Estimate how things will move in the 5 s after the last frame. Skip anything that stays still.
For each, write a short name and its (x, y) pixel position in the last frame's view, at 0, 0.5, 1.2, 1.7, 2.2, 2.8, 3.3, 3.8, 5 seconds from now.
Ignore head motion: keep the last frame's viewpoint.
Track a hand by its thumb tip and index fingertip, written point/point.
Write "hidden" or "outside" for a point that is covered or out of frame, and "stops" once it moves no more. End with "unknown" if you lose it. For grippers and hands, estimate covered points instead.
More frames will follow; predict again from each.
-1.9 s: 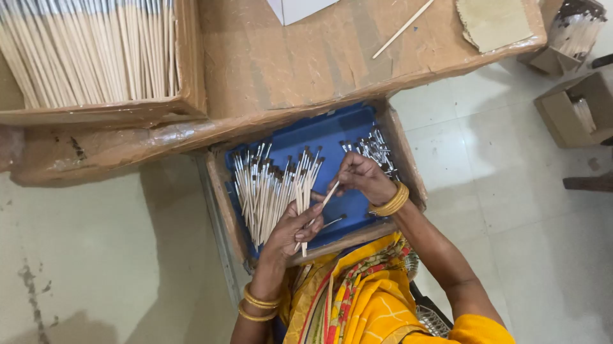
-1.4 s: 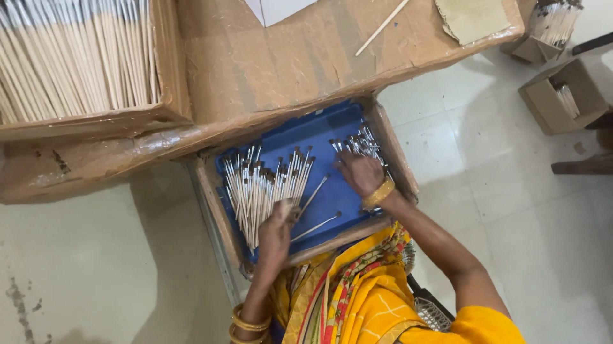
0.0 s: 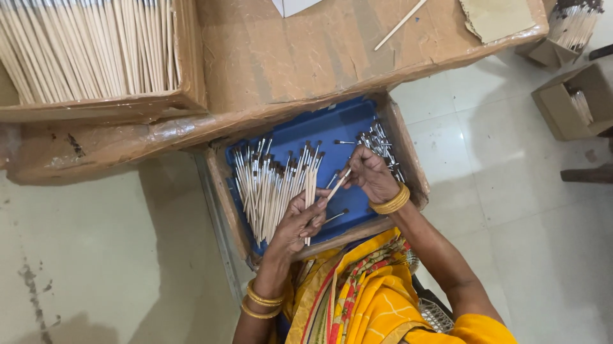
few wooden brush handles: (309, 199) (318, 204) (301, 203) (309, 204) (305, 204) (300, 205) (304, 210) (307, 214) hidden
thin wooden paintbrush: (335, 189) (324, 195) hidden hidden hidden hidden hidden hidden hidden
thin wooden paintbrush: hidden hidden hidden hidden hidden (326, 192) (313, 192) hidden hidden
left hand: (323, 201)/(331, 195) (313, 210)/(319, 195) (313, 205)/(319, 194) (313, 210)/(318, 206) (298, 212)/(301, 205) (317, 203)/(325, 195) (298, 202)/(300, 187) (308, 207)/(316, 200) (411, 221)/(415, 203)
right hand: (356, 161)/(355, 165) (334, 174)/(336, 176) (342, 163)/(339, 163) (338, 174)/(336, 178) (357, 147)/(353, 142) (345, 164)/(341, 166) (334, 172)/(334, 153) (338, 164)/(335, 163) (429, 81)/(427, 73)

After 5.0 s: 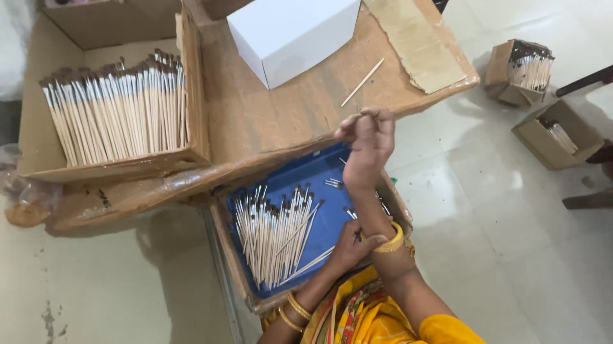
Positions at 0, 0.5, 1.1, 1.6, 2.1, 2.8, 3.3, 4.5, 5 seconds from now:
single wooden brush handle: (362, 82) (362, 82) (374, 112) (352, 187) (346, 192) (289, 224) (286, 227) (320, 228) (305, 234)
left hand: (385, 238)/(388, 223) (421, 125)/(408, 86) (369, 117)/(369, 115) (347, 188)/(348, 191) (344, 200)/(343, 199) (292, 222)/(294, 214) (288, 220)/(292, 218) (312, 231)/(315, 230) (280, 238)/(280, 231)
right hand: (367, 118)/(365, 113) (555, 127)/(536, 119) (412, 152)/(412, 147) (365, 169)/(355, 179) (369, 167)/(355, 172) (354, 280)/(355, 285) (332, 186)/(330, 180) (328, 205)/(329, 207) (322, 246)/(321, 241)

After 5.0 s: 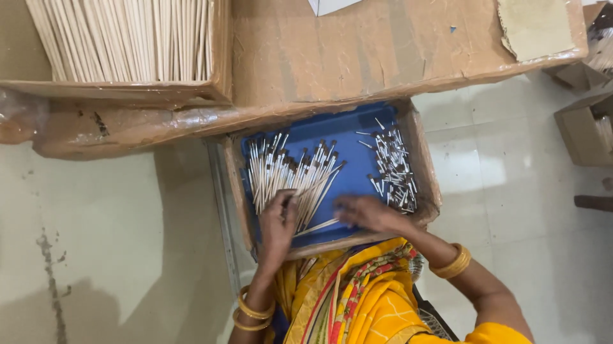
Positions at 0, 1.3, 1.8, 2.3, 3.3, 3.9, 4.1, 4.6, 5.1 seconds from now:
large bundle of wooden handles: hidden outside outside outside outside outside outside (413, 133) (368, 249)
right hand: (338, 214)/(336, 207) outside outside unknown

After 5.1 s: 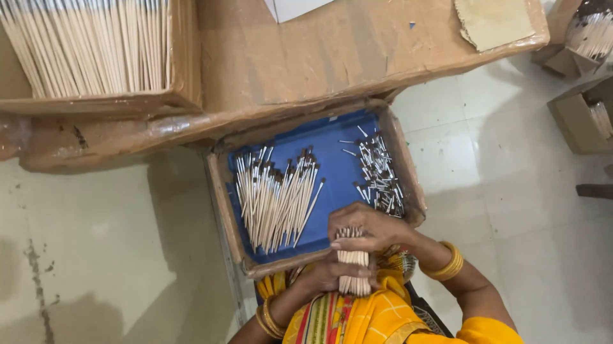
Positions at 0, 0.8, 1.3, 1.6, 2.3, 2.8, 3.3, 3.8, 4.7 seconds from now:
large bundle of wooden handles: (352, 261) (309, 197) stops
small bundle of wooden handles: hidden hidden hidden (332, 189) (344, 226) (346, 231) (352, 181) (347, 221) (346, 218)
left hand: (362, 269)/(374, 259) (326, 205)/(319, 184) (323, 203)/(319, 186) (323, 203)/(318, 187) (323, 201)/(319, 190) (323, 200)/(317, 187) (328, 202)/(323, 184) (323, 199)/(320, 188) (324, 200)/(319, 188)
right hand: (335, 239)/(334, 234) (328, 193)/(326, 182) (325, 190)/(321, 184) (332, 188)/(328, 189) (343, 211)/(327, 206) (339, 214)/(326, 209) (343, 180)/(340, 182) (345, 215)/(324, 207) (342, 213)/(325, 206)

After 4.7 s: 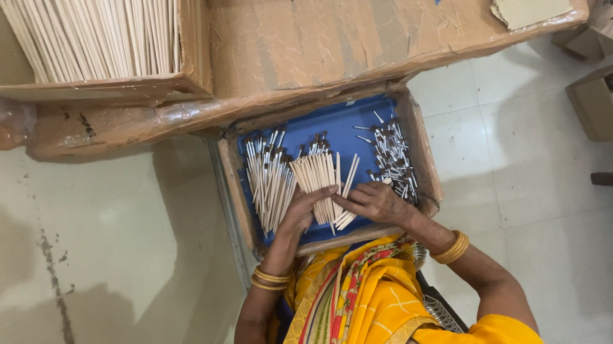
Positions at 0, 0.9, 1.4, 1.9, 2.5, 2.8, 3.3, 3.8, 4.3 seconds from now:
large bundle of wooden handles: (318, 186) (324, 187) (323, 192) (325, 197) (321, 192) (323, 192) (318, 192) (324, 196) (321, 202)
small bundle of wooden handles: (356, 208) (359, 175) (364, 175) (357, 220) (372, 189) (367, 179) (361, 203) (360, 181) (366, 188)
left hand: (334, 190)/(329, 177) (342, 194)/(335, 176) (338, 194)/(336, 179) (339, 200)/(338, 187) (336, 195)/(331, 182) (339, 196)/(334, 181) (334, 194)/(332, 184) (341, 201)/(337, 186) (335, 203)/(332, 190)
right hand: (352, 202)/(335, 195) (339, 183)/(341, 187) (362, 167)/(355, 170) (349, 212)/(345, 197) (344, 201)/(344, 182) (354, 181)/(351, 177) (348, 201)/(348, 188) (340, 188)/(340, 188) (355, 194)/(357, 200)

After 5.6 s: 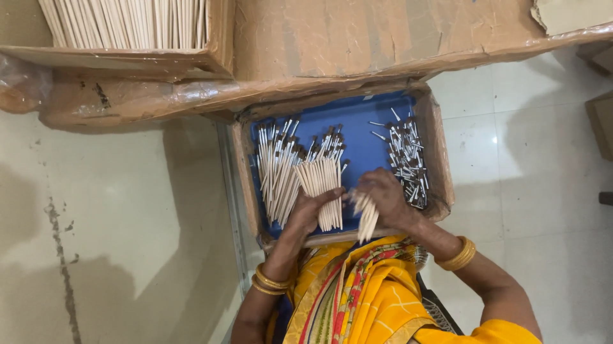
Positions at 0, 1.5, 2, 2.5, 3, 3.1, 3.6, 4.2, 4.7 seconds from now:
small bundle of wooden handles: (367, 215) (355, 222) (354, 221) (373, 180) (365, 190) (355, 220) (367, 187) (356, 219) (371, 188)
left hand: (338, 192)/(335, 181) (336, 195)/(334, 185) (338, 196)/(335, 185) (342, 197)/(337, 184) (332, 194)/(331, 183) (334, 195)/(333, 185) (345, 199)/(344, 182) (336, 207)/(339, 191) (344, 209)/(345, 181)
right hand: (354, 202)/(353, 189) (356, 217)/(341, 208) (357, 216)/(340, 206) (353, 187)/(352, 179) (358, 206)/(356, 197) (350, 216)/(346, 201) (353, 194)/(354, 188) (354, 221)/(344, 202) (350, 199)/(352, 187)

